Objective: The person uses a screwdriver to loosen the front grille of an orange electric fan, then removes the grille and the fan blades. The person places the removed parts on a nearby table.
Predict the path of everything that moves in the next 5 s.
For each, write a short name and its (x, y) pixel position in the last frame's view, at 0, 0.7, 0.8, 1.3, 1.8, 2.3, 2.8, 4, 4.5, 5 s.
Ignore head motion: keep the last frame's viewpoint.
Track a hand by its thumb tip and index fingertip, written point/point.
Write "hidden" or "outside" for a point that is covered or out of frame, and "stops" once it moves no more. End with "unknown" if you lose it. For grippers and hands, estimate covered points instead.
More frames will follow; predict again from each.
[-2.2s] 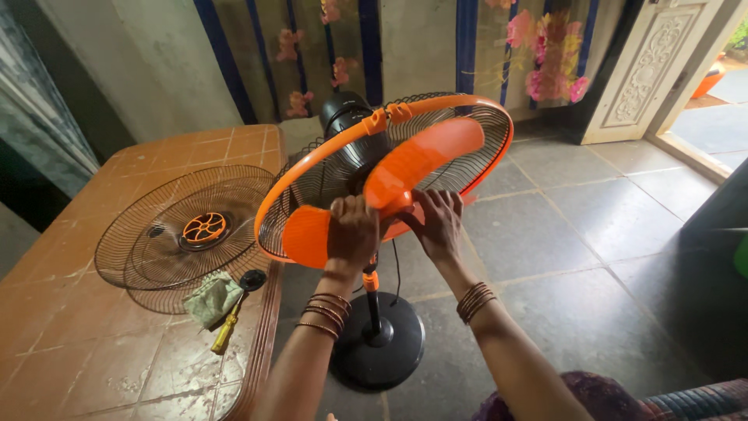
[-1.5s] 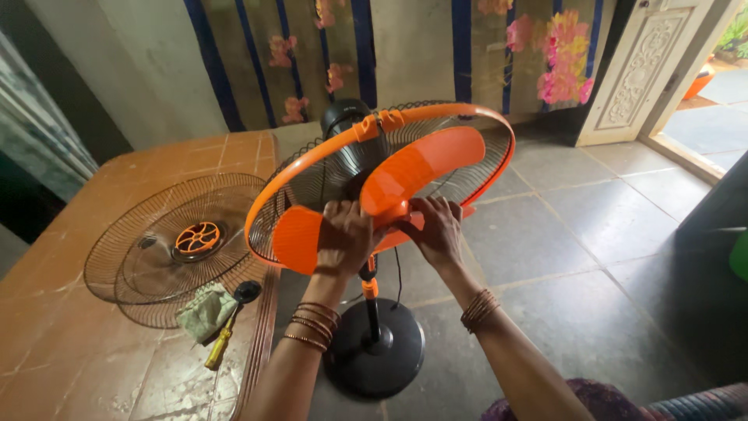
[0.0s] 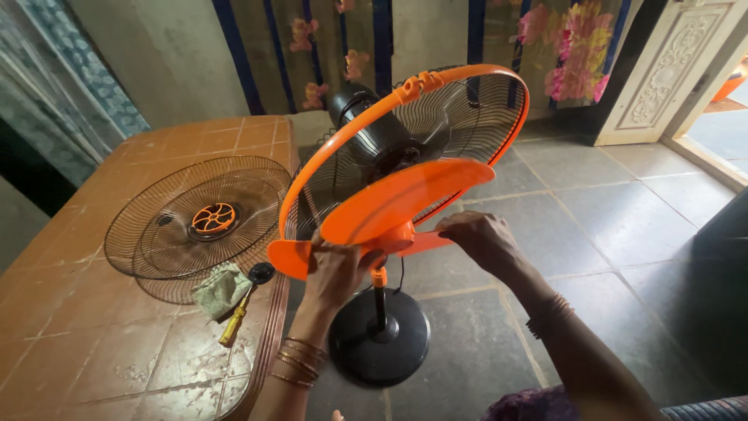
orange three-blade fan propeller: (383, 234) (308, 209) (305, 221) (235, 229) (106, 166) (182, 208) (201, 227) stops
left hand: (382, 254)/(368, 224) (290, 248)/(235, 257) (302, 255)/(264, 248) (256, 285)/(257, 265) (163, 265)/(137, 264) (174, 257)/(177, 250) (199, 260)/(198, 252) (326, 148)/(329, 121) (317, 153)/(322, 129) (330, 146)/(339, 124)
right hand: (449, 237)/(442, 232) (357, 237)/(359, 229) (357, 244)/(355, 235) (297, 249)/(297, 242) (325, 252)/(325, 242) (346, 252)/(348, 244) (388, 235)/(373, 224) (392, 188)/(407, 162) (390, 190)/(404, 163) (389, 187)/(412, 160)

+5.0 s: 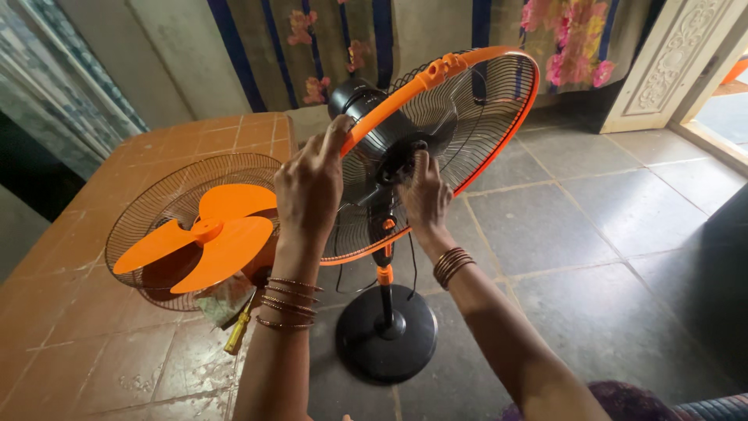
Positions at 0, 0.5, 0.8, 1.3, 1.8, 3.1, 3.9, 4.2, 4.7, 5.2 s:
right hand: (394, 181)/(417, 152) (398, 180)/(410, 154) (400, 182)/(408, 155) (406, 173)/(406, 155) (401, 175)/(411, 151) (405, 173)/(401, 164) (400, 169)/(432, 150) (409, 158)/(424, 146) (430, 151)/(429, 146) (414, 160)/(436, 142)

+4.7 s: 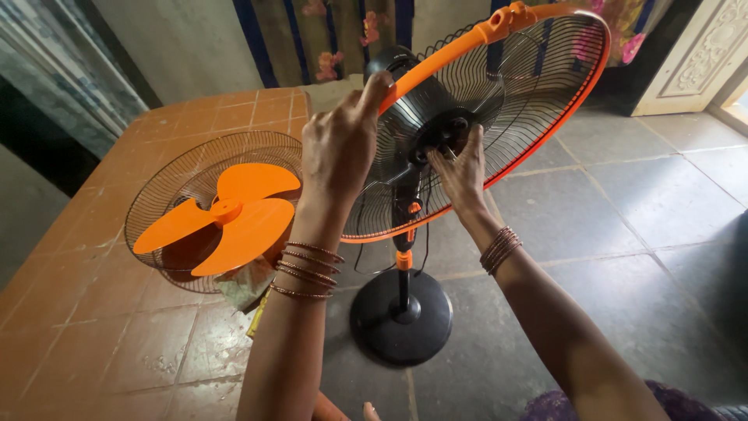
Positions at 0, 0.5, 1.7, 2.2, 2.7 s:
left hand: (368, 99)/(381, 80) (368, 99)/(380, 84) (372, 116)/(374, 93) (324, 200)/(315, 182) (320, 194)/(312, 176)
right hand: (465, 131)/(462, 124) (447, 140)/(471, 120) (427, 158)/(458, 131) (428, 151)/(454, 127) (429, 146)/(443, 128)

